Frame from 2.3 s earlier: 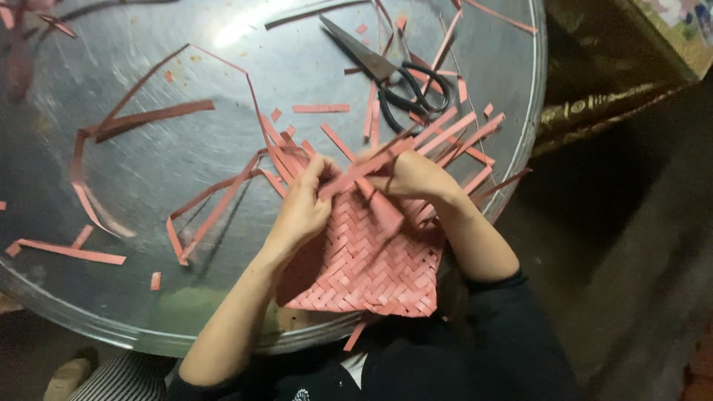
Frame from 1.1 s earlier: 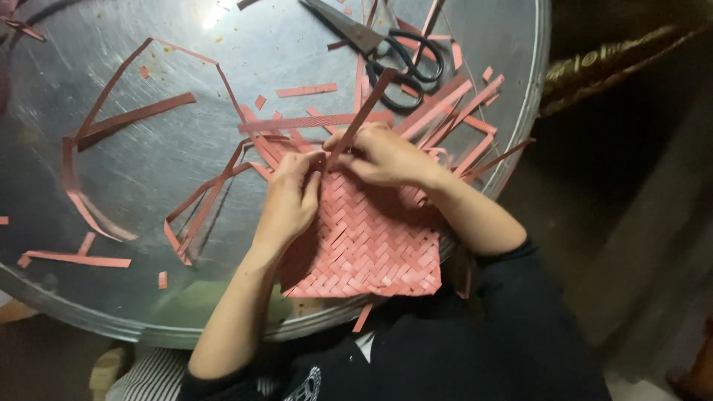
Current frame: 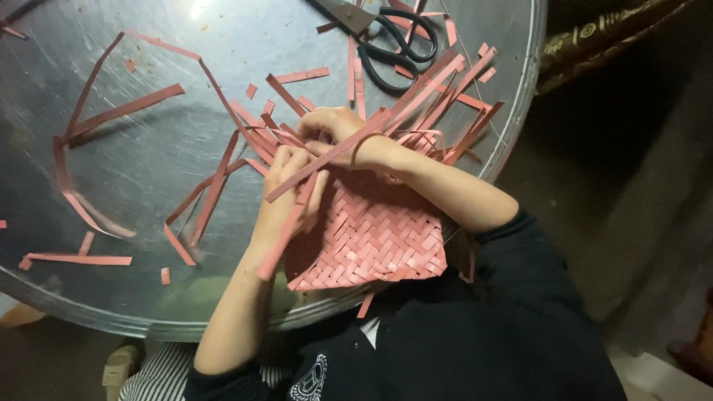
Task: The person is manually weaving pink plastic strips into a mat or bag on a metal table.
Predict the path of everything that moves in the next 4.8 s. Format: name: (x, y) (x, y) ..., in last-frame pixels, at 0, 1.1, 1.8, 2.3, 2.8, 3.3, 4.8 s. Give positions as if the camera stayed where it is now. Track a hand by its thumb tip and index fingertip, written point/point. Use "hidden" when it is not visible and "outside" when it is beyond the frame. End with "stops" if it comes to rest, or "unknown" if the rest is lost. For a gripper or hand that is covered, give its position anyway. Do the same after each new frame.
left hand: (321, 172)/(318, 168) (322, 165)/(322, 155) (323, 168)/(321, 169) (327, 155)/(321, 164) (342, 158)/(327, 166) (335, 157)/(330, 168) (342, 156)/(337, 157)
right hand: (310, 145)/(304, 142) (347, 155)/(344, 154) (348, 154)/(355, 152) (351, 159)/(359, 142) (341, 153)/(350, 143) (355, 152)/(358, 149) (346, 153)/(338, 132)

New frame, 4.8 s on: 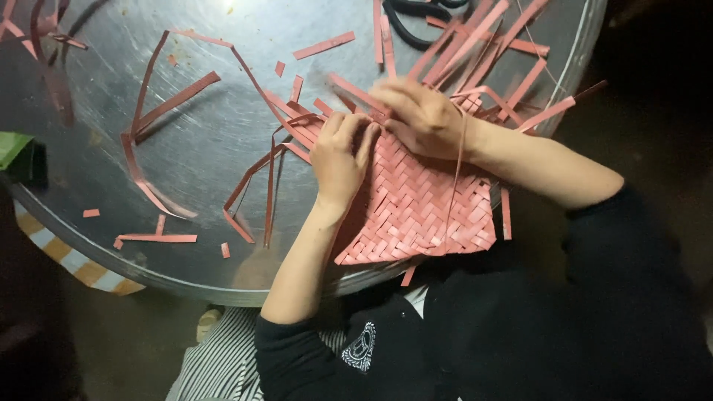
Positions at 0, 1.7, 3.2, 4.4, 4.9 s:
pink woven mat: (417, 195) (409, 201) (371, 211) (357, 206) (364, 222)
long bent pink plastic strip: (128, 138) (128, 138) (128, 138) (127, 101) (372, 139)
left hand: (375, 124)/(369, 126) (343, 134)/(348, 118) (311, 206)/(306, 198) (227, 197)/(258, 191) (325, 195)/(333, 211)
right hand: (378, 120)/(367, 98) (385, 140)/(384, 129) (445, 200)/(381, 176) (398, 158)/(405, 161) (324, 199)/(306, 194)

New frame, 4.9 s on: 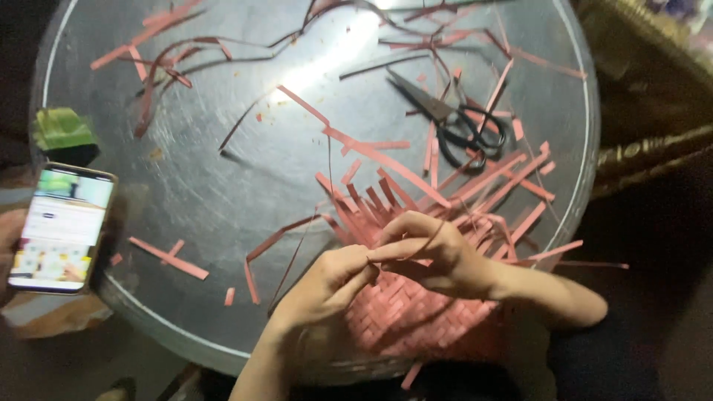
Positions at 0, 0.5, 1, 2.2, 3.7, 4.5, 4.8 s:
pink woven mat: (421, 303) (421, 303) (421, 303) (421, 303) (403, 275) (401, 263) (401, 262)
long bent pink plastic strip: (429, 228) (397, 224) (439, 177) (358, 208) (335, 181) (323, 198) (326, 208)
left hand: (376, 266)/(376, 283) (361, 250)/(371, 257) (333, 243)/(346, 259) (218, 230)/(222, 235) (340, 273)/(344, 265) (340, 266)/(346, 265) (336, 267)/(353, 252)
right hand: (381, 268)/(368, 259) (414, 218)/(405, 196) (470, 159)/(471, 135) (468, 178)/(467, 163) (347, 178)/(335, 185) (337, 209)/(333, 193) (355, 211)/(334, 204)

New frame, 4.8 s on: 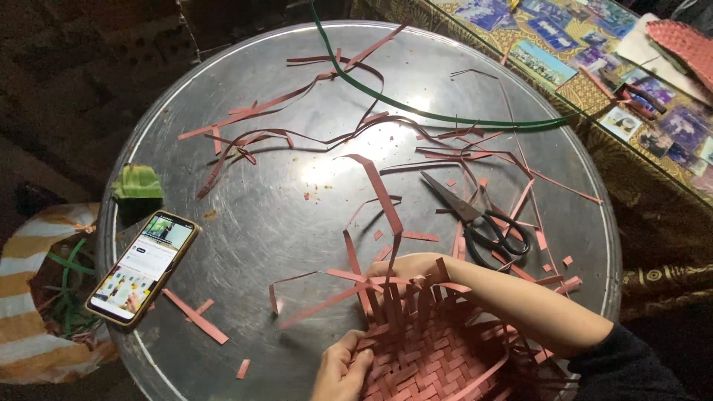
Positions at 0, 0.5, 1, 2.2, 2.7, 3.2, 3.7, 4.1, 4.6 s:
pink woven mat: (437, 354) (440, 352) (435, 345) (417, 353) (423, 355) (413, 355) (412, 357) (429, 355) (428, 354)
left hand: (368, 350)/(385, 337) (369, 351)/(382, 341) (369, 350)/(381, 346) (376, 321)/(365, 314) (369, 321)/(377, 318) (377, 318)/(385, 315) (371, 320)/(381, 320) (396, 321)/(388, 298) (393, 315)/(395, 271)
right hand: (390, 295)/(368, 285) (381, 302)/(382, 295) (387, 284)/(390, 283) (382, 301)/(376, 302) (393, 307)/(369, 260) (396, 310)/(412, 311) (388, 329)/(399, 322) (409, 304)/(400, 282) (403, 302)/(395, 268)

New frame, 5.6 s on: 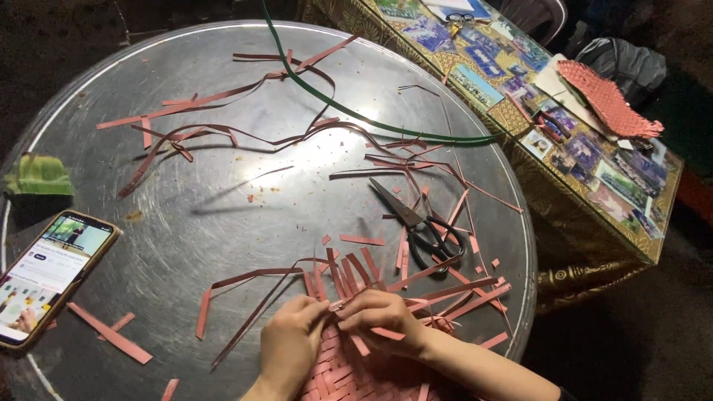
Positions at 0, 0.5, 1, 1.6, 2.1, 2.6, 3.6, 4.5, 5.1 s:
pink woven mat: (359, 365) (360, 356) (360, 363) (387, 360) (374, 360) (383, 372) (378, 380) (377, 355) (392, 359)
left hand: (330, 313)/(332, 308) (334, 336)/(321, 327) (340, 327)/(320, 332) (362, 323)/(357, 300) (352, 303)/(350, 309) (355, 307)/(350, 315) (364, 309)/(360, 307) (367, 327)/(364, 310) (372, 318)/(386, 291)
right hand: (350, 326)/(343, 330) (363, 302)/(358, 290) (366, 306)/(361, 303) (393, 298)/(379, 308) (368, 308)/(359, 284) (367, 309)/(357, 283) (408, 334)/(361, 315) (387, 325)/(386, 305) (391, 318)/(384, 301)

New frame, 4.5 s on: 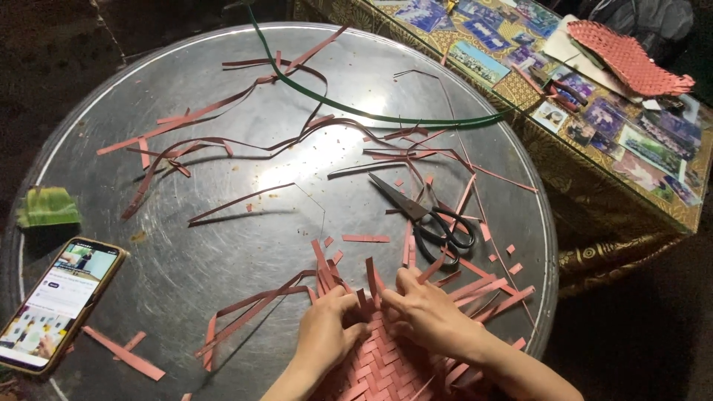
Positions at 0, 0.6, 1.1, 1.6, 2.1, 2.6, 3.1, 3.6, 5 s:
pink woven mat: (384, 359) (400, 362) (406, 360) (409, 357) (411, 354) (407, 354) (415, 347) (418, 350) (389, 386)
folded pink plastic strip: (404, 163) (404, 163) (404, 163) (404, 163) (404, 163) (404, 163) (404, 163) (408, 162) (471, 256)
left hand: (372, 330)/(368, 314) (375, 322)/(388, 293) (383, 306)/(386, 309) (382, 307)/(389, 305) (391, 310)/(376, 321) (380, 322)/(389, 307) (376, 321)/(388, 309) (374, 318)/(391, 305) (373, 322)/(368, 299)
right hand: (394, 327)/(391, 306) (397, 320)/(387, 303) (402, 304)/(390, 301) (398, 309)/(406, 310) (411, 313)/(385, 286) (404, 309)/(397, 312) (442, 192)/(442, 201) (431, 173)/(430, 182) (422, 335)/(431, 316)

